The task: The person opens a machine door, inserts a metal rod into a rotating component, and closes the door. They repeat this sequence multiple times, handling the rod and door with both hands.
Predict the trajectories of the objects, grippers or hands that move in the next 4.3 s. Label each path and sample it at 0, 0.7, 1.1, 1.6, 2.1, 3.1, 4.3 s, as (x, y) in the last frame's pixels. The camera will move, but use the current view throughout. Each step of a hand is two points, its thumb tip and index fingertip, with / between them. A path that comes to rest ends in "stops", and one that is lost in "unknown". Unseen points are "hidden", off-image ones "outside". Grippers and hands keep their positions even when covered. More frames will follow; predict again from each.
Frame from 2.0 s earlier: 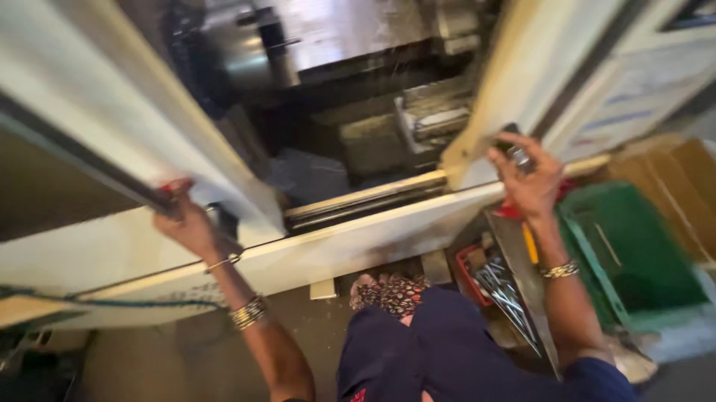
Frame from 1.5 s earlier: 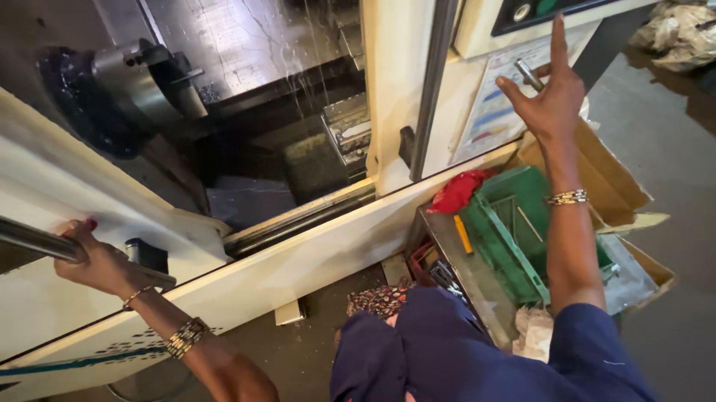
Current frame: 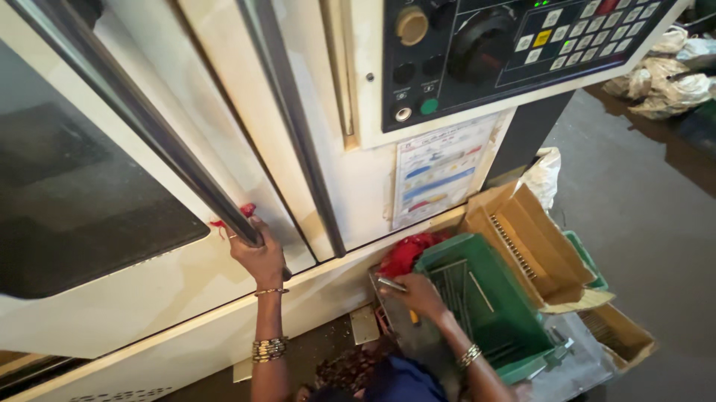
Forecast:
cream sliding machine door with window: (117, 195) (93, 216) (59, 276) stops
shiny metal rod with machined end: (394, 285) (355, 284) (307, 306) (267, 363) (249, 369) (272, 360) (264, 357)
left hand: (255, 215)/(245, 209) (271, 232)/(237, 227) (296, 327)/(292, 314) (260, 385)/(250, 357) (243, 390)/(223, 356) (283, 362)/(270, 350) (251, 377)/(239, 349)
right hand: (383, 293)/(398, 292) (344, 292)/(344, 283) (299, 318)/(294, 301) (275, 334)/(264, 336) (249, 364)/(249, 350) (265, 364)/(270, 325) (268, 357)/(276, 320)

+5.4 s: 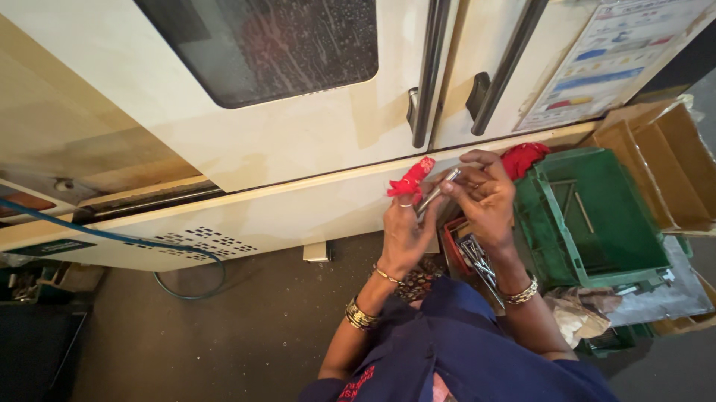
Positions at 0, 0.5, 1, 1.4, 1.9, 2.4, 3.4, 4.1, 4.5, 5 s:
shiny metal rod with machined end: (436, 193) (441, 191) (425, 198) (432, 195) (438, 189) (429, 191) (425, 206) (446, 217) (407, 208) (409, 208)
yellow-handled deburring tool: hidden hidden hidden (505, 210) (491, 206) (467, 210) (457, 223) (515, 185) (483, 210) (486, 217)
left hand: (436, 200)/(426, 182) (445, 200)/(425, 184) (426, 204)/(408, 182) (428, 199)/(425, 190) (432, 194)/(431, 189) (429, 201)/(418, 183) (435, 206)/(416, 194) (436, 219)/(428, 183) (398, 194)/(408, 174) (399, 194)/(411, 168)
right hand: (446, 185)/(463, 157) (450, 187)/(469, 163) (495, 197)/(504, 185) (499, 212)/(500, 206) (499, 208)/(491, 181) (467, 214)/(465, 188) (454, 221)/(455, 201) (482, 180)/(478, 174) (471, 199)/(471, 175) (434, 225)/(427, 206)

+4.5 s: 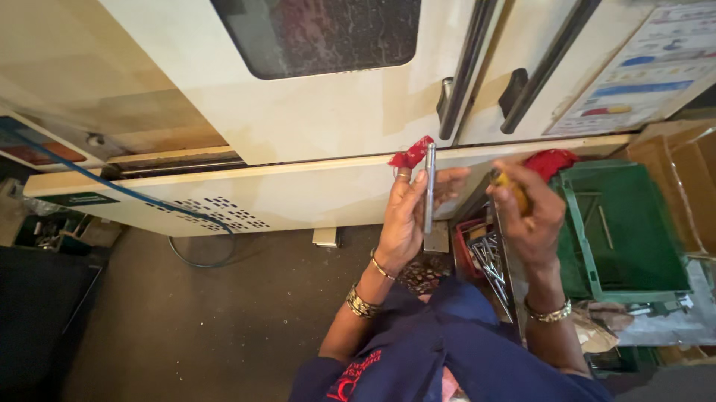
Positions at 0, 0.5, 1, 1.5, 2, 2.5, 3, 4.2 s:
shiny metal rod with machined end: (430, 188) (432, 187) (426, 189) (432, 189) (429, 191) (421, 187) (399, 172) (463, 191)
yellow-handled deburring tool: (509, 190) (513, 197) (517, 205) (495, 205) (473, 206) (475, 204) (461, 216) (533, 199)
left hand: (422, 173)/(434, 154) (424, 171)/(438, 148) (419, 171)/(437, 163) (422, 180)/(439, 149) (427, 187)/(426, 142) (420, 181)/(417, 139) (391, 163)/(395, 131) (452, 212)/(432, 188)
right hand: (495, 183)/(499, 159) (455, 207)/(451, 186) (464, 214)/(440, 198) (455, 215)/(445, 198) (462, 213)/(446, 200) (457, 211)/(436, 194) (439, 224)/(443, 201) (492, 176)/(489, 176)

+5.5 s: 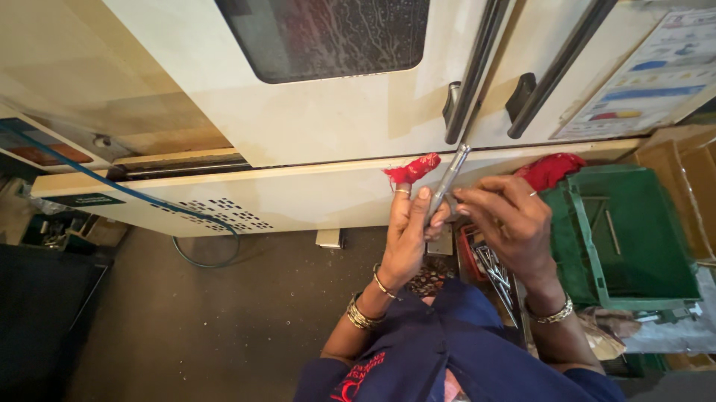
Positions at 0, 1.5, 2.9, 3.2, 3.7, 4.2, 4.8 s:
shiny metal rod with machined end: (446, 184) (453, 190) (564, 192) (590, 184) (654, 166) outside outside
left hand: (424, 191)/(434, 169) (436, 204)/(427, 169) (535, 213)/(524, 216) (491, 157)/(488, 162) (515, 8)/outside (492, 6)/outside (485, 15)/outside
right hand: (461, 208)/(462, 189) (475, 205)/(469, 194) (582, 192)/(565, 185) (565, 192)/(556, 185) (665, 162)/(664, 146) outside outside

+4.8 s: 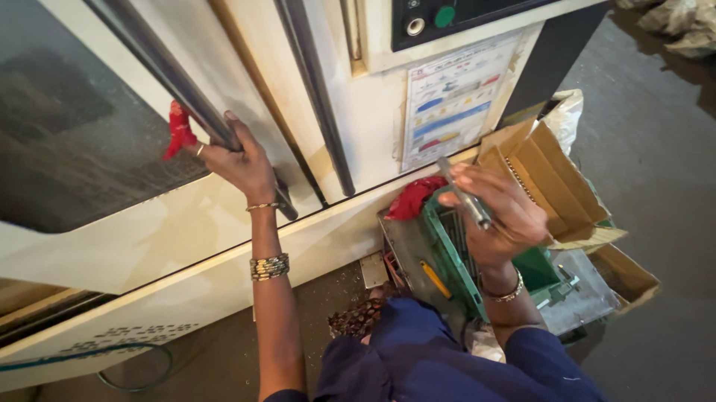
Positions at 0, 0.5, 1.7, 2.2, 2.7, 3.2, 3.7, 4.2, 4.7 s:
shiny metal rod with machined end: (463, 192) (523, 139) hidden hidden hidden hidden hidden hidden hidden
left hand: (228, 117)/(178, 116) (212, 121)/(184, 128) (228, 113)/(186, 118) (246, 115)/(208, 112) (249, 119)/(212, 117) (244, 124)/(205, 118) (254, 130)/(212, 124) (258, 134)/(221, 128) (263, 141)/(227, 131)
right hand: (443, 188)/(460, 176) (514, 151)/(529, 122) (535, 216)/(541, 209) (532, 231)/(529, 220) (552, 232)/(541, 217) (544, 195)/(550, 187) (459, 228)/(461, 224) (451, 221)/(456, 233) (442, 218)/(449, 216)

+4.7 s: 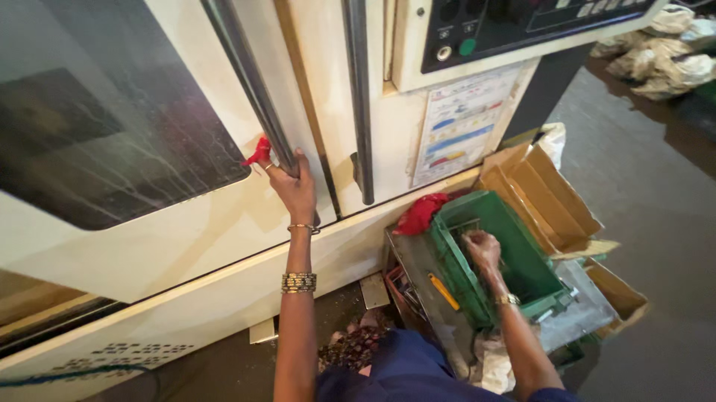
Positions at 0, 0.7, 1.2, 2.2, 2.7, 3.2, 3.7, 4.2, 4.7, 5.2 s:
plain hollow metal rod: (470, 237) (486, 192) (483, 204) (448, 258) hidden hidden hidden hidden hidden hidden
left hand: (300, 150)/(267, 140) (297, 157)/(271, 146) (301, 158)/(273, 148) (305, 164)/(300, 158) (303, 164)/(300, 157) (305, 164)/(302, 165) (301, 163)/(299, 160) (301, 165)/(296, 166) (303, 166)/(299, 161) (304, 165)/(301, 162)
right hand: (454, 227)/(459, 225) (468, 191)/(473, 193) (510, 180)/(488, 188) (443, 255)/(443, 247) (425, 285)/(426, 273) (422, 280)/(418, 263) (449, 354)/(453, 346) (488, 351)/(494, 336) (489, 348)/(527, 349) (479, 318)/(504, 301)

